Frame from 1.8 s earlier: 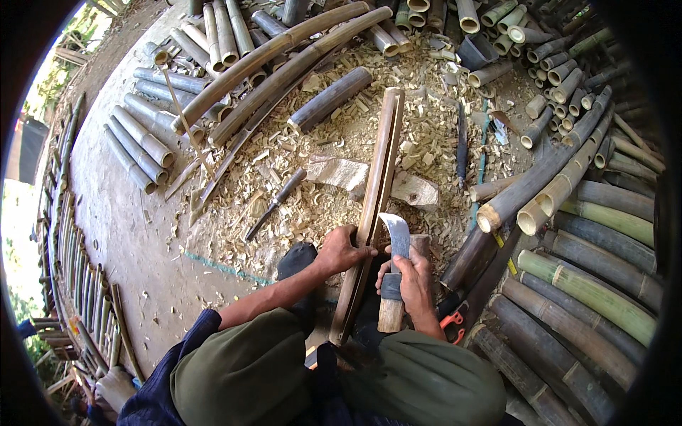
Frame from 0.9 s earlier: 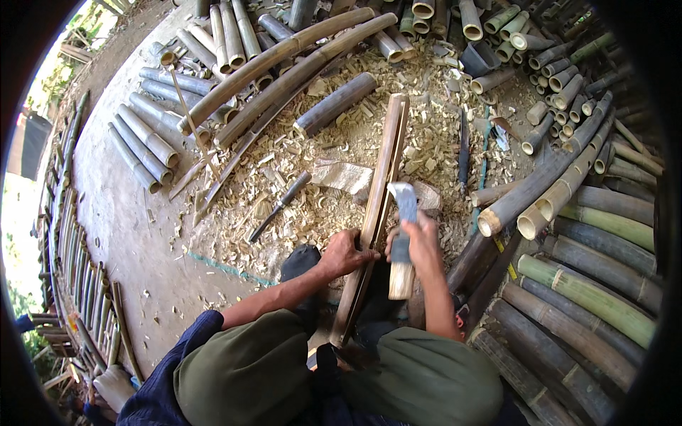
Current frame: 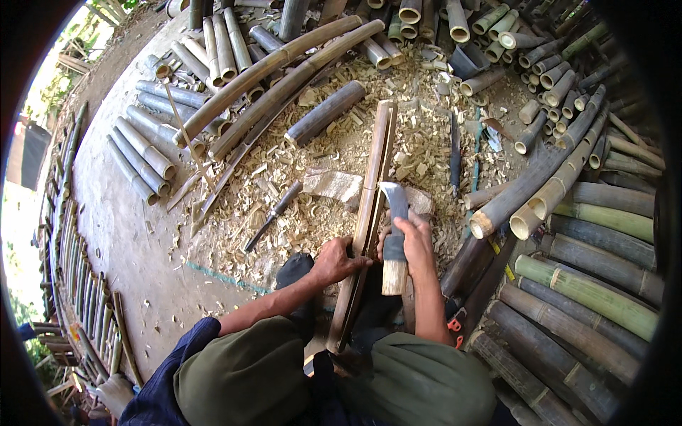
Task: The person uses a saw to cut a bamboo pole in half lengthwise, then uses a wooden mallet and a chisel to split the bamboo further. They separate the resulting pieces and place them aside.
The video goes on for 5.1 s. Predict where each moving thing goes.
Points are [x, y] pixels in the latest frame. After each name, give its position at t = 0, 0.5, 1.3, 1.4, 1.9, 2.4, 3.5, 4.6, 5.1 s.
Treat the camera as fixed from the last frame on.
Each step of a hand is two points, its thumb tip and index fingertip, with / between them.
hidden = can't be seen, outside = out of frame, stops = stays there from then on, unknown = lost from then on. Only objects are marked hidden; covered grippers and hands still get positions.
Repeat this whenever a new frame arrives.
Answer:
curved knife with wooden handle: [395, 237] [407, 161] [389, 257] [383, 258] [380, 265] [385, 244] [386, 273] [403, 181] [389, 253]
left hand: [369, 263]/[359, 250] [368, 261]/[358, 249] [374, 256]/[362, 246] [371, 256]/[357, 247] [372, 248]/[354, 242] [373, 247]/[355, 242] [372, 254]/[358, 241] [370, 256]/[349, 244] [366, 258]/[365, 245]
right hand: [396, 219]/[388, 213] [408, 139]/[401, 135] [391, 271]/[392, 246] [386, 271]/[387, 246] [377, 250]/[384, 230] [382, 231]/[390, 211] [390, 259]/[384, 258] [406, 160]/[401, 154] [389, 240]/[386, 227]

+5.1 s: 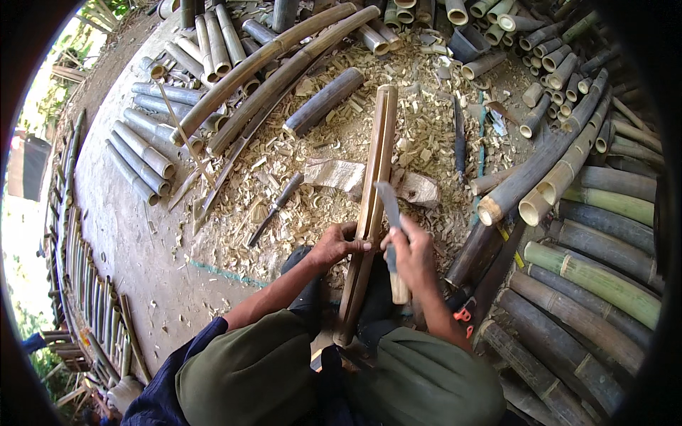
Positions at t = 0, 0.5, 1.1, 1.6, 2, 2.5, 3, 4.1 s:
slotted brown bamboo pole: [370, 214] [369, 214] [363, 121] [367, 194] [371, 197] [374, 194] [375, 194] [372, 207]
curved knife with wooden handle: [394, 243] [394, 170] [518, 247] [440, 248] [400, 269] [392, 281] [392, 275] [393, 251]
left hand: [371, 248]/[370, 235] [375, 250]/[368, 238] [317, 101]/[324, 82] [365, 195]/[387, 185] [375, 258]/[352, 236] [371, 257]/[363, 239] [371, 257]/[363, 242] [367, 276]/[358, 259]
right hand: [394, 229]/[390, 216] [396, 158]/[395, 154] [530, 245]/[519, 236] [450, 232]/[439, 218] [403, 254]/[394, 245] [393, 265]/[383, 261] [395, 256]/[384, 253] [394, 229]/[386, 229]

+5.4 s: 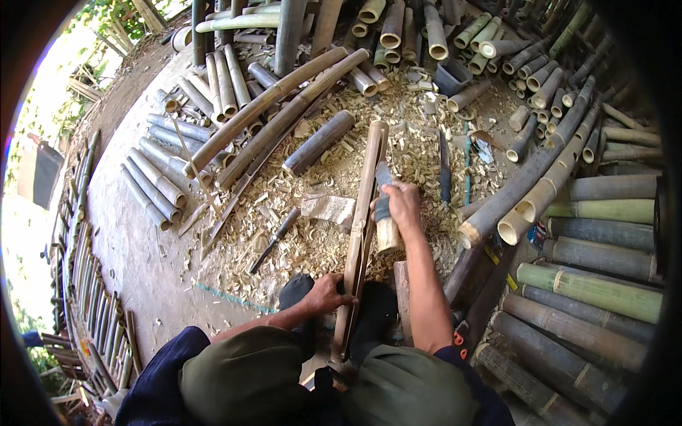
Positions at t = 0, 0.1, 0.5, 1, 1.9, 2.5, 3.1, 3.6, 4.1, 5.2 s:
curved knife with wooden handle: [385, 207] [390, 189] [399, 164] [382, 277] [373, 265] [382, 218] [384, 261] [376, 264] [384, 264] [382, 277]
right hand: [385, 186]/[379, 189] [386, 170]/[382, 173] [398, 145]/[394, 149] [378, 271]/[380, 267] [372, 249]/[373, 258] [381, 196]/[383, 208] [385, 242]/[379, 251] [373, 245]/[372, 255] [382, 251]/[378, 254] [380, 263]/[374, 270]

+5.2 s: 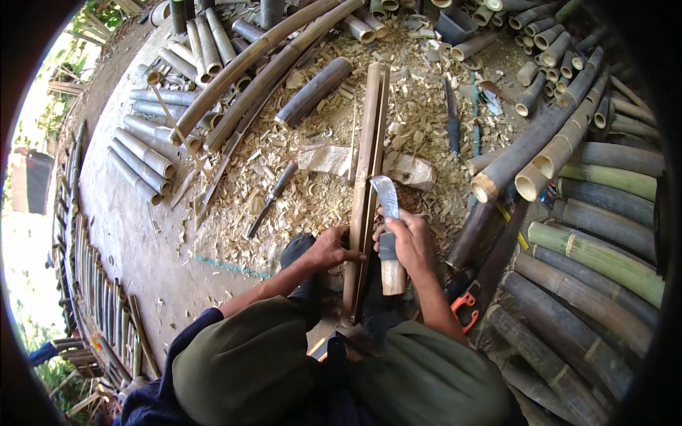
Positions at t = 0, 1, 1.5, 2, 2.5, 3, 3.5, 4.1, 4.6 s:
slotted brown bamboo pole: [365, 190] [368, 202] [370, 200] [367, 200] [362, 151] [360, 167] [355, 255] [356, 308] [338, 288]
curved knife with wooden handle: [390, 234] [395, 243] [391, 256] [406, 219] [558, 251] [587, 405] outside [479, 317] outside
left hand: [365, 258]/[357, 238] [372, 266]/[347, 251] [374, 259]/[349, 239] [376, 259]/[352, 236] [369, 216]/[354, 185] [390, 50]/[407, 12] unknown
right hand: [388, 219]/[381, 226] [381, 220]/[383, 230] [384, 235]/[377, 237] [388, 204]/[385, 210] [573, 224]/[544, 188] unknown

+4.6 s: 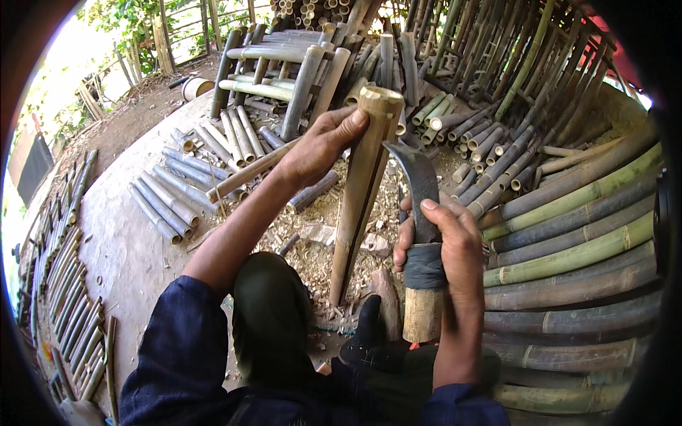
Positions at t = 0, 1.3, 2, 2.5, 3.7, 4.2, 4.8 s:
slotted brown bamboo pole: [357, 202] [313, 203] [332, 199] [322, 206] [327, 202] [337, 195] [316, 217]
curved knife with wooden handle: [424, 245] [366, 330] [361, 255] [352, 299] [381, 162] [389, 259] [362, 230]
left hand: [362, 113]/[383, 121] [275, 92]/[292, 99] [330, 89]/[343, 100] [297, 87]/[313, 94] [320, 102]/[338, 95] [317, 186]/[329, 162] [318, 244]/[314, 237]
right hand: [428, 202]/[406, 206] [359, 313]/[355, 314] [367, 265]/[356, 235] [359, 302]/[349, 283] [385, 176]/[370, 146] [387, 258]/[382, 237] [348, 236]/[353, 223]

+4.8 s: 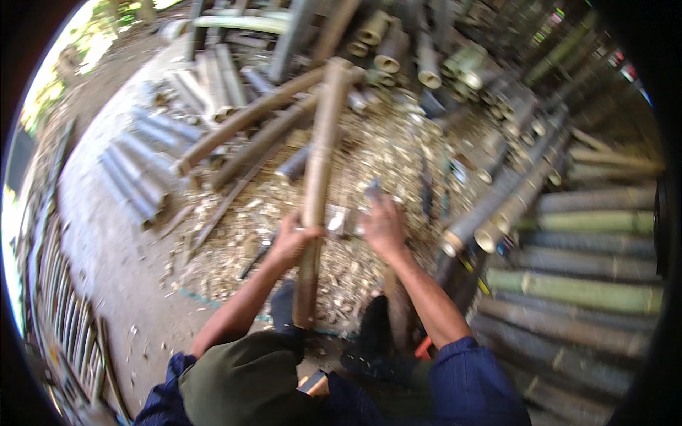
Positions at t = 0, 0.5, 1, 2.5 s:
slotted brown bamboo pole: [317, 192] [260, 191] [176, 215] [539, 277]
left hand: [319, 232]/[313, 217] [275, 185]/[268, 183] [179, 196]/[189, 202] [603, 246]/[586, 236]
right hand: [358, 218]/[366, 199] [449, 272]/[454, 268] [469, 215]/[477, 216] unknown

